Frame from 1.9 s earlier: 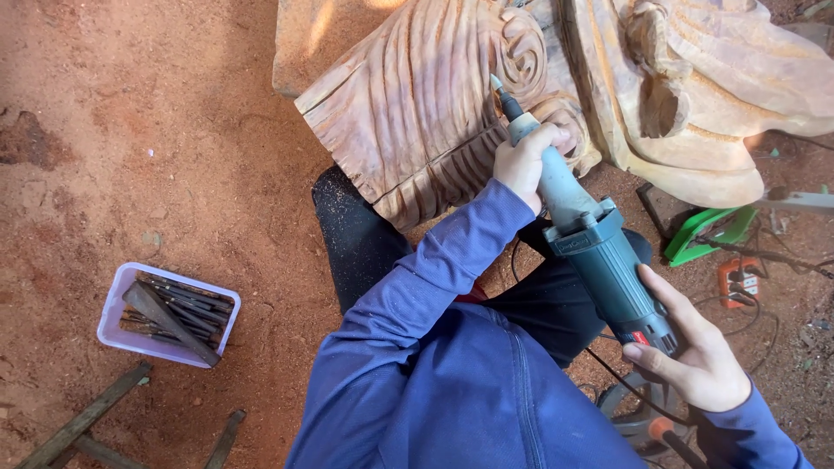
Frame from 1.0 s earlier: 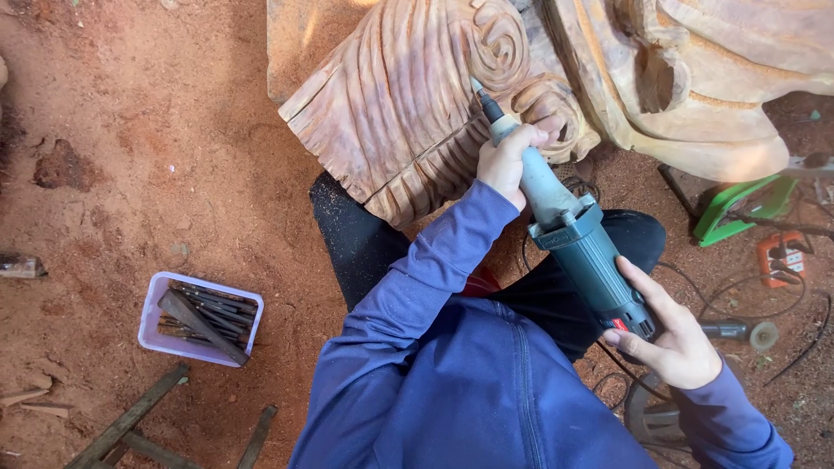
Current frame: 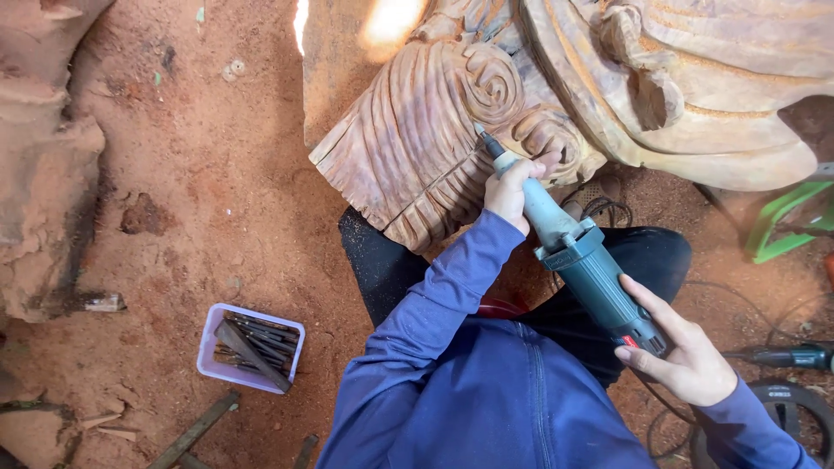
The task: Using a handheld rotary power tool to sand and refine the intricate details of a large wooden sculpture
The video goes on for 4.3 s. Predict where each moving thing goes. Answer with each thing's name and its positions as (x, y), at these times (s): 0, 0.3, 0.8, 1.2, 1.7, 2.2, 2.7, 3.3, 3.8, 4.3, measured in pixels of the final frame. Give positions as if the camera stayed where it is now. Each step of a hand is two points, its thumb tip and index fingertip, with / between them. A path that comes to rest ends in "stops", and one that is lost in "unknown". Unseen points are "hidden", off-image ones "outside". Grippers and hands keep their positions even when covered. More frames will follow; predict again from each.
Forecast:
teal and grey rotary grinder: (572, 249) (574, 250) (574, 253) (562, 254) (557, 255) (557, 250) (552, 239) (561, 247) stops
left hand: (542, 170)/(551, 158) (544, 173)/(553, 161) (544, 174)/(547, 174) (536, 174)/(547, 166) (535, 175)/(545, 163) (534, 168)/(545, 155) (527, 154)/(536, 143) (536, 165)/(545, 154) stops
right hand: (621, 353)/(625, 280) (622, 354)/(625, 282) (621, 358)/(623, 285) (602, 361)/(611, 288) (594, 363)/(604, 291) (595, 358)/(605, 286) (591, 346)/(601, 275) (604, 353)/(614, 280) stops

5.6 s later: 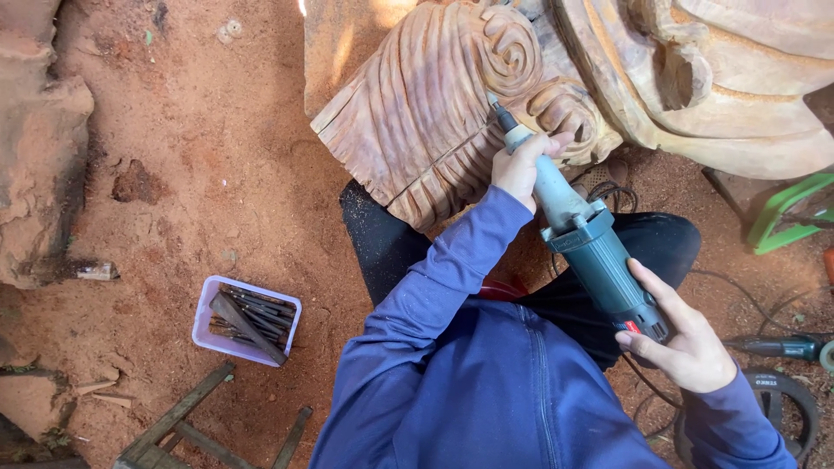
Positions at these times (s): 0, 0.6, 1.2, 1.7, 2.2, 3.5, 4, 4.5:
teal and grey rotary grinder: (579, 231) (580, 230) (581, 232) (584, 239) (577, 237) (573, 236) (578, 239) (588, 248)
left hand: (556, 147)/(562, 139) (558, 146)/(563, 139) (557, 148)/(560, 142) (559, 157)/(569, 143) (557, 155)/(567, 145) (555, 147)/(560, 143) (559, 153)/(564, 146) (570, 168)/(569, 168)
right hand: (623, 338)/(634, 265) (622, 337)/(634, 263) (621, 339)/(633, 266) (625, 346)/(636, 272) (613, 345)/(627, 273) (608, 342)/(624, 271) (614, 345)/(629, 274) (624, 356)/(639, 286)

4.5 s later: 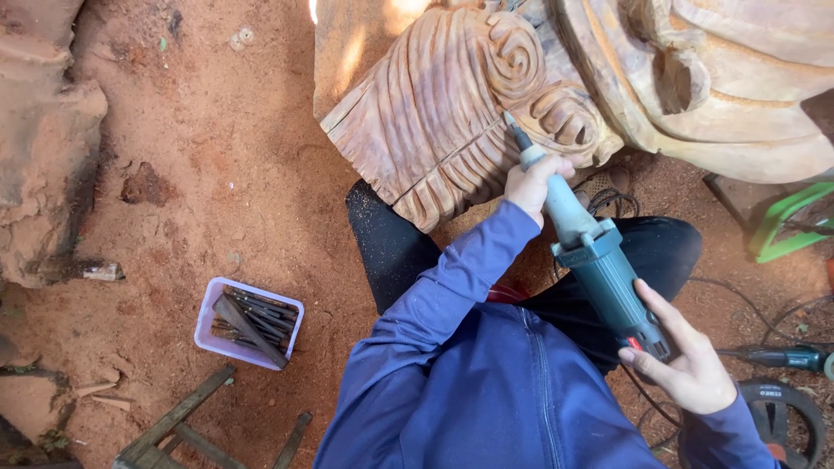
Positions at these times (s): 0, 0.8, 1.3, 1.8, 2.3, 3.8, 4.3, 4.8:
teal and grey rotary grinder: (588, 246) (588, 230) (595, 237) (585, 236) (634, 214) (611, 232) (620, 212) (626, 215)
left hand: (570, 168)/(569, 169) (563, 146)/(566, 142) (567, 156)/(568, 156) (566, 154)/(557, 162) (590, 132)/(603, 125) (583, 157)/(600, 133) (574, 134)/(570, 138) (578, 140)/(580, 151)
right hand: (625, 354)/(639, 284) (633, 337)/(643, 264) (639, 343)/(649, 269) (616, 332)/(631, 272) (696, 316)/(699, 246) (653, 329)/(665, 268) (680, 320)/(675, 246) (693, 321)/(688, 246)

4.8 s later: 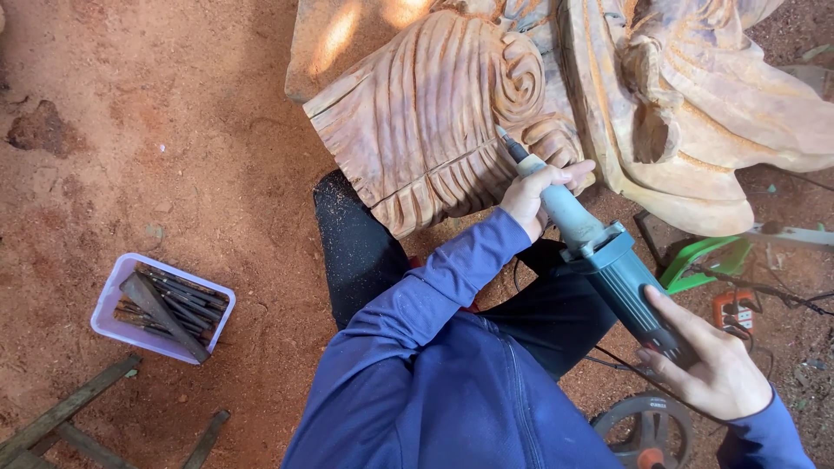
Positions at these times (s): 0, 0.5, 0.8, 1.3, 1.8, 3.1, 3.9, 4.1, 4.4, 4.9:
teal and grey rotary grinder: (602, 253) (606, 245) (609, 245) (553, 262) (542, 254) stops
left hand: (569, 175)/(569, 185) (573, 170)/(578, 172) (578, 174)/(585, 170) (567, 175)/(571, 161) (543, 170)/(542, 169) (544, 173)/(543, 172) (549, 176)/(535, 182) (549, 179)/(538, 186) (545, 178)/(549, 178) (548, 173)/(560, 173)
right hand: (646, 358)/(651, 289) (655, 346)/(658, 277) (661, 345)/(663, 277) (559, 354)/(586, 302) (551, 346)/(576, 293) (554, 348)/(578, 295) stops

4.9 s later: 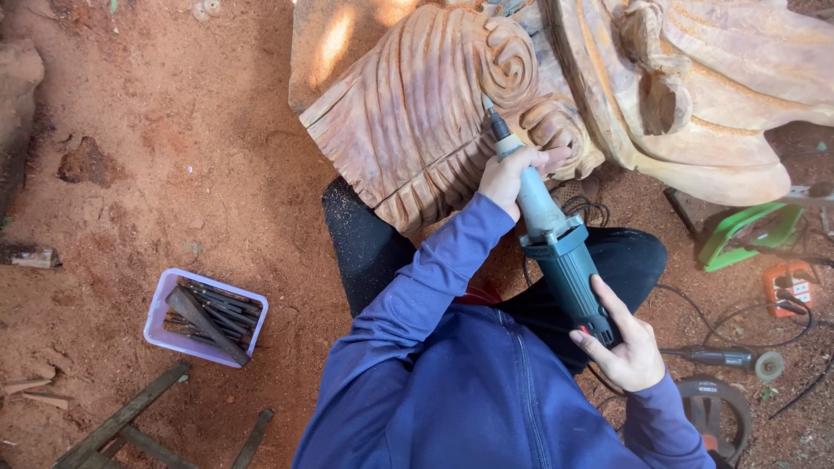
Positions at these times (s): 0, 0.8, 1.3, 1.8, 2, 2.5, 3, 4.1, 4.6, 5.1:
teal and grey rotary grinder: (555, 241) (556, 241) (560, 246) (562, 245) (564, 243) (572, 253) (572, 237) (571, 241) (575, 241) (581, 244)
left hand: (546, 156)/(560, 155) (548, 158)/(559, 155) (549, 164)/(539, 171) (548, 163)/(534, 169) (547, 157)/(538, 158) (562, 175)/(570, 167) (545, 157)/(546, 162) (544, 163)/(545, 171) (549, 161)/(543, 166) (557, 166)/(550, 171)
right hand: (576, 336)/(597, 279) (578, 338)/(599, 280) (585, 344)/(605, 285) (585, 342)/(604, 282) (587, 341)/(605, 280) (592, 353)/(606, 292) (600, 336)/(610, 272) (599, 343)/(605, 279) (602, 344)/(609, 280) (605, 346)/(612, 284)

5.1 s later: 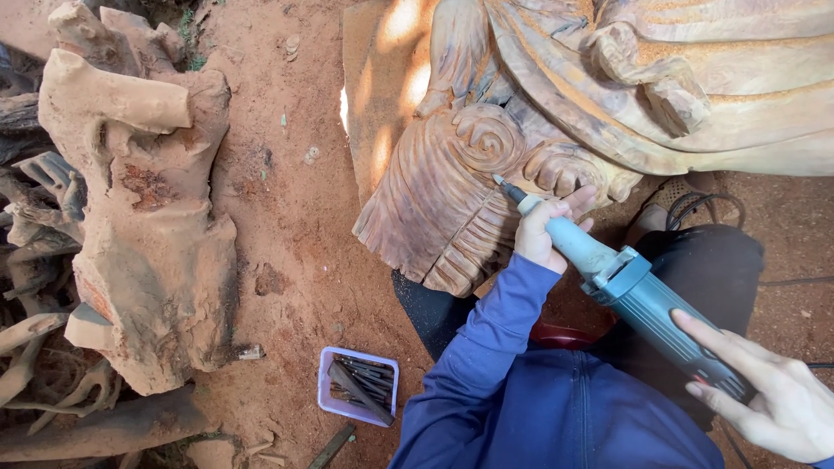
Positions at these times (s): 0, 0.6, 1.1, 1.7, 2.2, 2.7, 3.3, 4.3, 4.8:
teal and grey rotary grinder: (620, 278) (625, 280) (625, 280) (626, 291) (613, 279) (621, 282) (626, 284) (475, 216) (567, 287)
left hand: (565, 207)/(559, 214) (571, 205)/(590, 189) (576, 205)/(592, 190) (576, 216)/(593, 192) (560, 204)/(556, 211) (572, 202)/(590, 190) (577, 205)/(594, 195) (440, 127)/(411, 134) (532, 187)/(515, 190)
right hand: (694, 390)/(680, 313) (700, 392)/(687, 316) (695, 397)/(684, 317) (694, 407)/(686, 331) (688, 395)/(674, 315) (693, 399)/(683, 321) (694, 400)/(687, 320) (547, 301)/(528, 225) (636, 427)/(647, 321)

